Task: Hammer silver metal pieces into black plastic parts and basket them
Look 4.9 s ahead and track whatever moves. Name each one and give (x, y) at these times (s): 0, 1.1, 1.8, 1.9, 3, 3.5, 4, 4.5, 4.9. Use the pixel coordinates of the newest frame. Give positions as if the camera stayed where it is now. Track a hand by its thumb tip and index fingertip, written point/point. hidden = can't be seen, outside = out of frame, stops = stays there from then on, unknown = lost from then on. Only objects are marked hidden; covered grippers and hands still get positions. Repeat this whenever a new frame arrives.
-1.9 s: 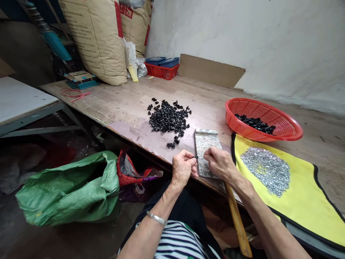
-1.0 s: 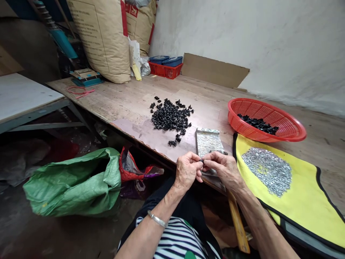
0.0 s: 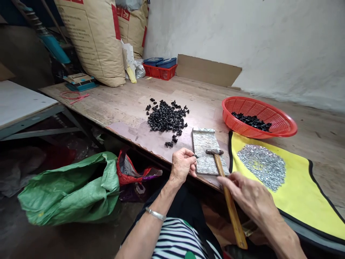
wooden-handled hammer: (226, 189) (214, 180) (221, 184) (221, 186) (225, 200) (225, 200) (225, 200) (222, 183) (224, 176)
small black plastic part: (196, 156) (194, 154) (194, 150) (184, 146) (188, 158) (193, 160) (201, 161) (194, 153) (195, 154)
left hand: (197, 158)/(194, 155) (194, 156)/(193, 153) (193, 152)/(190, 150) (185, 148)/(181, 146) (190, 161)/(187, 159) (196, 164)/(193, 162) (204, 165)/(200, 161) (197, 157)/(192, 153) (196, 157)/(193, 153)
right hand: (218, 177)/(226, 183) (218, 183)/(217, 173) (215, 180)/(219, 168) (216, 183)/(215, 171) (193, 157)/(192, 158) (195, 161)/(196, 157) (202, 161)/(206, 163) (215, 180)/(226, 188) (217, 175)/(221, 184)

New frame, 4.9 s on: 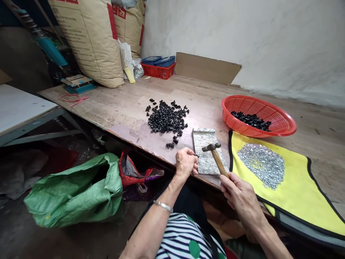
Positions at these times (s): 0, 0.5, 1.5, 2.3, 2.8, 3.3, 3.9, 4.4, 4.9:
wooden-handled hammer: (225, 178) (217, 182) (215, 182) (217, 178) (224, 177) (226, 181) stops
small black plastic part: (197, 155) (195, 157) (194, 157) (196, 155) (196, 167) (212, 177) (211, 171) hidden hidden
left hand: (197, 159)/(195, 154) (197, 159)/(194, 155) (198, 160)/(194, 156) (197, 161)/(195, 156) (196, 170)/(194, 169) (213, 179)/(212, 179) (209, 179)/(206, 172) (169, 157)/(171, 157) (168, 143)/(168, 143)
right hand: (219, 176)/(222, 185) (216, 180)/(216, 177) (217, 182)/(216, 174) (215, 181)/(216, 171) (220, 172)/(218, 172) (216, 182)/(214, 177) (218, 166)/(220, 174) (261, 147)/(263, 147) unknown

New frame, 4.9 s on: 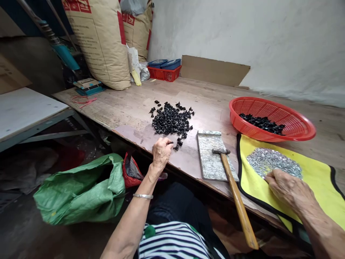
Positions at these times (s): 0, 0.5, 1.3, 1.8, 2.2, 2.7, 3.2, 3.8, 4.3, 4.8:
wooden-handled hammer: (234, 188) (234, 188) (234, 188) (234, 188) (234, 189) (242, 191) (233, 184) (244, 185) (222, 187) (230, 185)
small black plastic part: (171, 145) (216, 175) (214, 176) (214, 177) (203, 164) stops
left hand: (172, 144)/(172, 144) (220, 177)/(213, 173) (219, 178)/(215, 177) (221, 179)/(215, 176) (205, 166)/(202, 164) (202, 164)/(201, 162) stops

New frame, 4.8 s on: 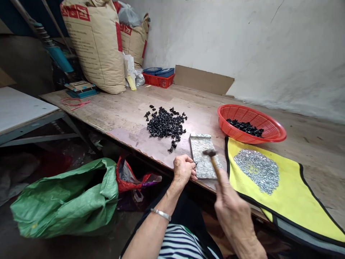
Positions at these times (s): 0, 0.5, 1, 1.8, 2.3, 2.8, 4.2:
wooden-handled hammer: (220, 181) (218, 184) (221, 183) (225, 187) stops
small black plastic part: (196, 164) (197, 163) (197, 176) (205, 184) hidden hidden hidden
small black plastic part: (170, 150) (170, 150) (170, 150) (170, 150) (170, 150) (172, 149) (205, 180)
left hand: (198, 164)/(195, 164) (197, 164)/(195, 164) (196, 177)/(193, 177) (204, 184)/(202, 182) (184, 171)/(183, 168) (174, 152)/(172, 148) (206, 175)/(204, 181)
right hand: (222, 185)/(221, 168) (214, 184)/(211, 170) (215, 176)/(214, 176) (207, 187)/(205, 183) unknown

